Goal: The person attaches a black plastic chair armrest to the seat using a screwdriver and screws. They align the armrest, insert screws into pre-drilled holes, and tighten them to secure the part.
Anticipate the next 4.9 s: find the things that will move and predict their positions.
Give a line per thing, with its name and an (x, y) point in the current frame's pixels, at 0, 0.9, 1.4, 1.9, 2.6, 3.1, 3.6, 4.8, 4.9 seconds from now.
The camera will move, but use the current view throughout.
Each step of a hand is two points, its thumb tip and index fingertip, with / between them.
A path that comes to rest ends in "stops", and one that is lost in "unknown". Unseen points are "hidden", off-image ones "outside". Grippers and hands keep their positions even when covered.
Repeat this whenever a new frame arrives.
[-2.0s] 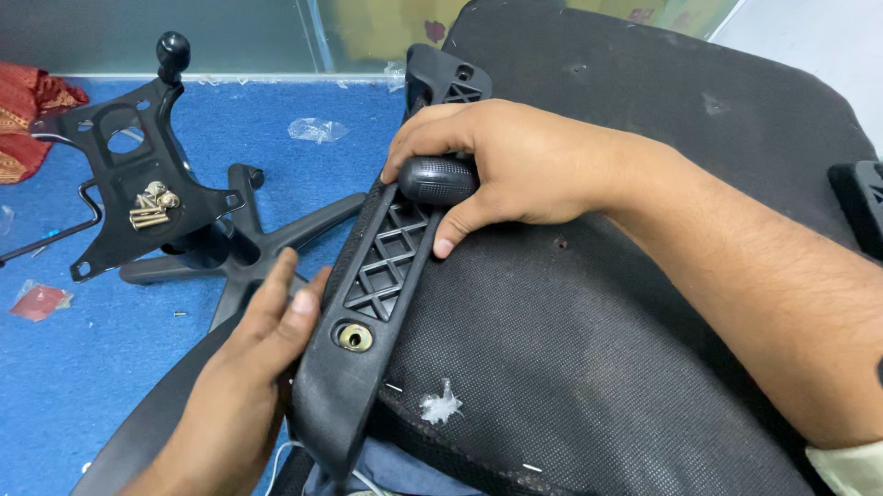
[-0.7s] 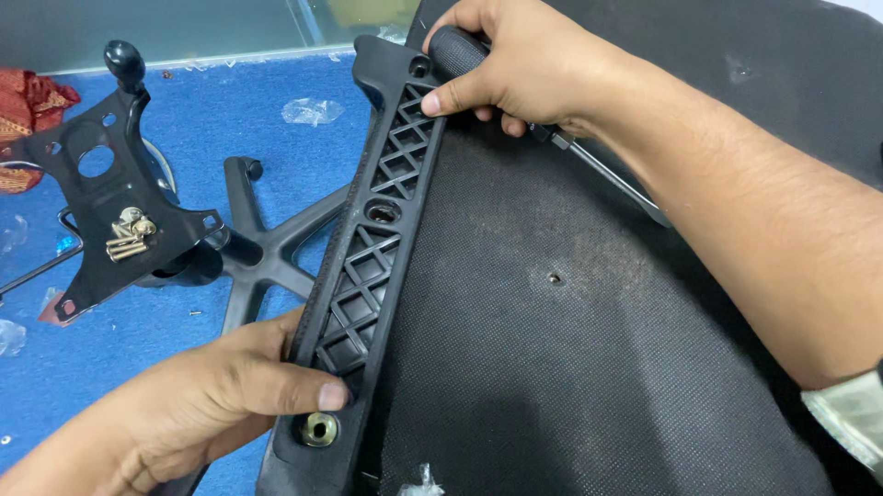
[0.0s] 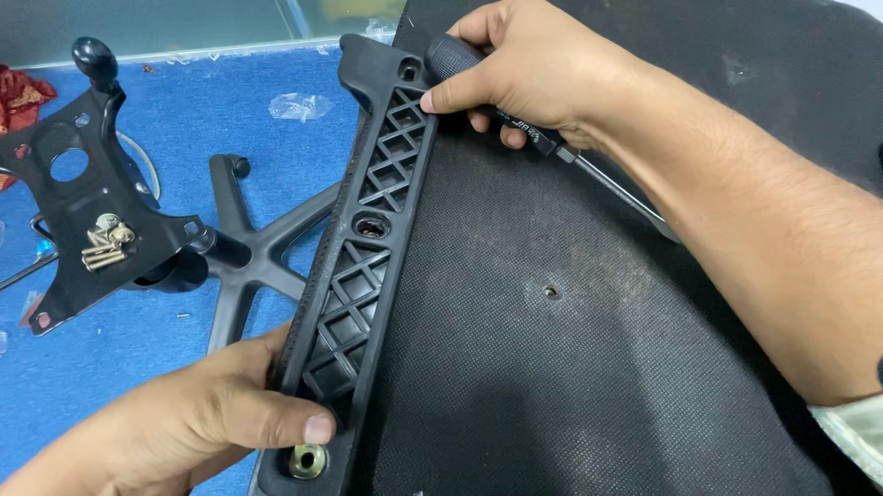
black plastic lattice armrest: (356, 276) (359, 275) (360, 271) (344, 296) (349, 309) (350, 311) (348, 317) (335, 328) (335, 327)
black-handled screwdriver: (544, 139) (539, 154) (545, 156) (392, 192) (395, 246) (395, 236) (390, 237) (380, 246) (379, 245)
brass-colored screw: hidden hidden hidden hidden hidden (96, 262) (121, 244) (217, 303) (231, 312)
left hand: (327, 423)/(359, 339) (312, 418)/(375, 352) (322, 380)/(378, 336) (322, 361)/(368, 338) (266, 335)/(346, 348) (97, 260)/(89, 256) (114, 245)/(108, 242) (199, 284)/(227, 265) (233, 333)/(252, 299)
right hand: (432, 103)/(439, 101) (419, 130)/(437, 79) (422, 126)/(439, 90) (366, 300)/(305, 163) (361, 350)/(339, 235) (370, 341)/(350, 232) (365, 344)/(340, 231) (355, 352)/(327, 242) (354, 350)/(326, 241)

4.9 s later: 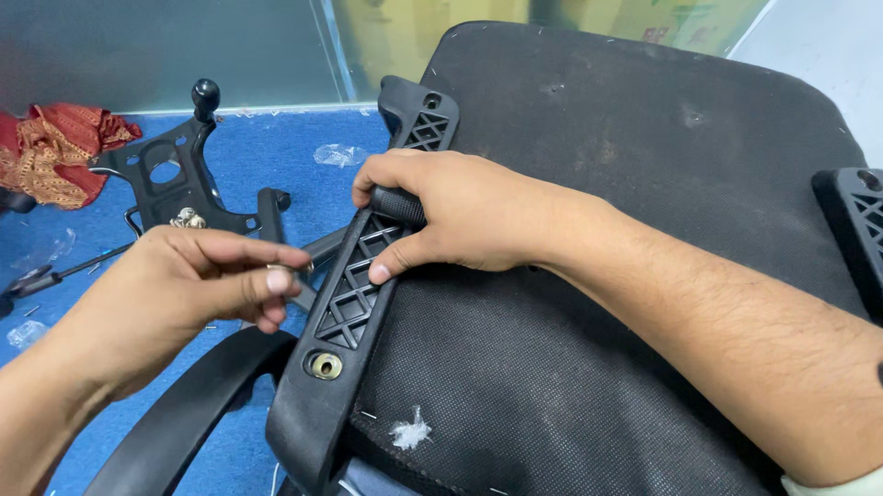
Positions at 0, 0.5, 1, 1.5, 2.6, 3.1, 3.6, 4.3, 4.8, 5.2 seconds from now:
black plastic lattice armrest: (363, 267) (373, 261) (372, 265) (373, 255) (378, 254) (379, 248) (371, 260) stops
black-handled screwdriver: (400, 208) (412, 207) (405, 213) (404, 206) (411, 210) (414, 208) (426, 210) (414, 202) stops
brass-colored screw: (277, 267) (275, 255) (273, 240) (270, 222) (331, 353) (318, 372) (265, 373) (284, 375) (310, 322) (332, 346)
left hand: (279, 281)/(293, 262) (309, 355)/(318, 288) (295, 269)/(315, 249) (273, 238)/(300, 240) (334, 360)/(345, 339) (342, 378)/(358, 340) (283, 350)/(287, 342) (304, 371)/(292, 370) (309, 349)/(312, 329) (336, 381)/(330, 349)
right hand: (376, 283)/(361, 205) (381, 280)/(363, 199) (380, 305)/(371, 206) (383, 293)/(372, 200) (385, 294)/(376, 202) (386, 291)/(383, 202) (415, 279)/(364, 206) (398, 286)/(367, 200) (394, 290)/(367, 203) (392, 293)/(365, 205)

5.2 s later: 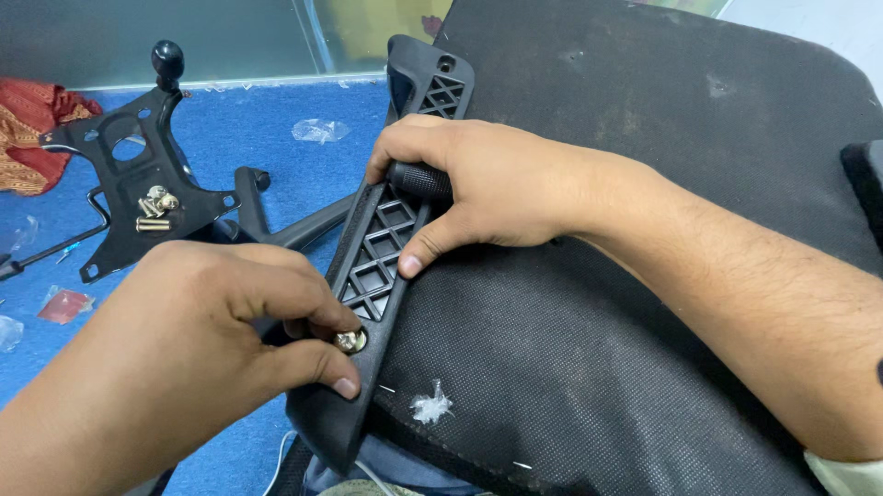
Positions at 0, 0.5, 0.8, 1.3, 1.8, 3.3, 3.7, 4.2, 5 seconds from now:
black plastic lattice armrest: (384, 240) (385, 240) (386, 242) (387, 232) (388, 226) (390, 232) (368, 264) (370, 235) (395, 219)
black-handled screwdriver: (424, 183) (423, 184) (423, 186) (443, 146) (557, 115) (448, 300) (419, 235) (420, 273) (453, 292)
brass-colored screw: (349, 339) (356, 340) (357, 339) (356, 335) (356, 335) (328, 356) (369, 274) (366, 308) (354, 321)
left hand: (347, 373)/(338, 338) (341, 332)/(328, 341) (347, 322)/(335, 327) (372, 227)/(397, 192) (369, 250)/(378, 192) (353, 242)/(367, 207) (351, 228)/(376, 192) (358, 224)/(378, 188) (355, 240)/(382, 198)
right hand: (405, 277)/(371, 182) (406, 278)/(372, 181) (408, 277)/(375, 181) (410, 200)/(384, 146) (454, 77)/(457, 64) (363, 385)/(360, 363) (387, 284)/(378, 259) (378, 319)/(380, 295) (350, 371)/(368, 355)

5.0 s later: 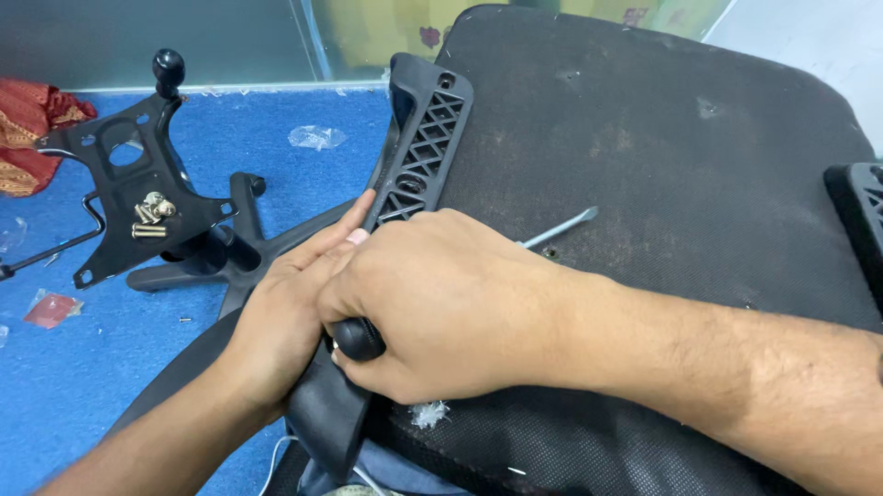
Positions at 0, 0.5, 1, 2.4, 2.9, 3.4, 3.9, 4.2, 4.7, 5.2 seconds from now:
black plastic lattice armrest: (390, 220) (392, 216) (397, 211) (403, 203) (400, 196) (404, 204) (402, 203) (404, 201) (402, 193) (402, 191)
black-handled screwdriver: (448, 287) (482, 287) (495, 294) (479, 78) (444, 41) (424, 74) (392, 80) (384, 98) (408, 92) (416, 76)
brass-colored screw: (354, 315) (347, 322) (357, 310) (371, 258) (371, 258) (371, 258) (371, 261) (368, 265) (370, 248) (372, 240)
left hand: (352, 239)/(378, 201) (341, 265)/(375, 223) (376, 353)/(382, 228) (359, 280)/(395, 199) (360, 269)/(389, 193) (360, 276)/(392, 198) (364, 280)/(394, 201) (366, 276)/(395, 197) (365, 269)/(392, 195) (368, 264)/(392, 191)
right hand: (350, 362)/(367, 347) (354, 351)/(372, 326) (363, 347)/(385, 317) unknown

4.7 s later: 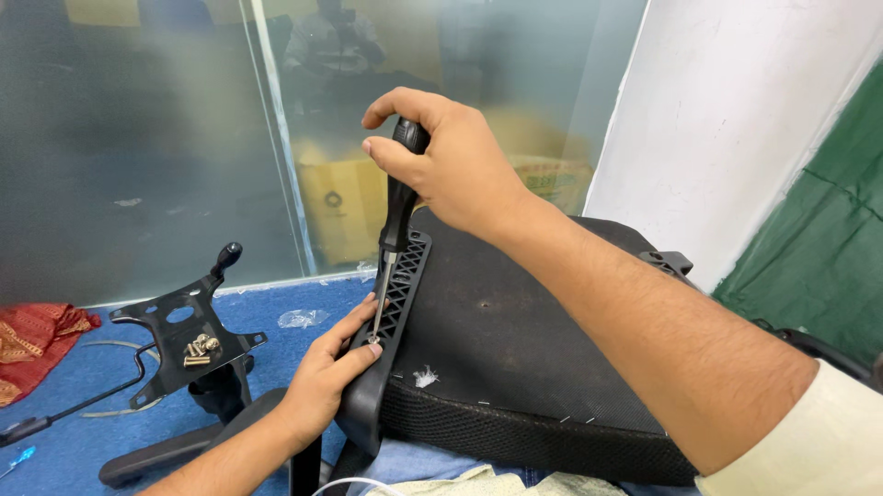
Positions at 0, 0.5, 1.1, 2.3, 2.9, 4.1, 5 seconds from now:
right hand: (375, 153)/(378, 133) (384, 152)/(408, 154) (365, 126)/(356, 130) (357, 147)/(364, 137) (388, 147)/(409, 155) (384, 124)/(388, 132) (387, 139)/(412, 144)

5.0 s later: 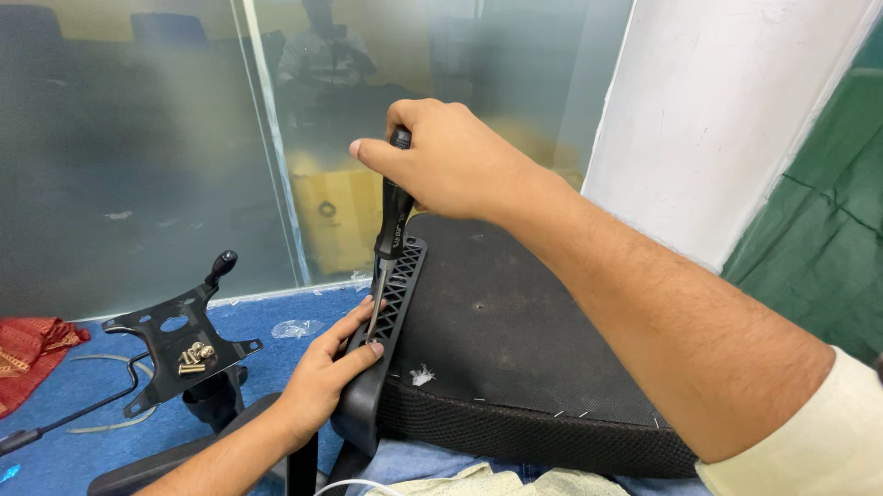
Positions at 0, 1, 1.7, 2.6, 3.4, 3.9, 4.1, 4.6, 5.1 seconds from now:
left hand: (377, 348)/(384, 308) (376, 348)/(383, 309) (376, 352)/(385, 309) (376, 350)/(383, 310) (388, 364)/(384, 310) stops
right hand: (378, 150)/(402, 154) (374, 146)/(397, 157) (358, 161)/(361, 154) (366, 151)/(358, 146) (363, 170)/(388, 172) (358, 167)/(374, 167) (384, 159)/(369, 149) (374, 154)/(387, 167) (373, 153)/(370, 157)

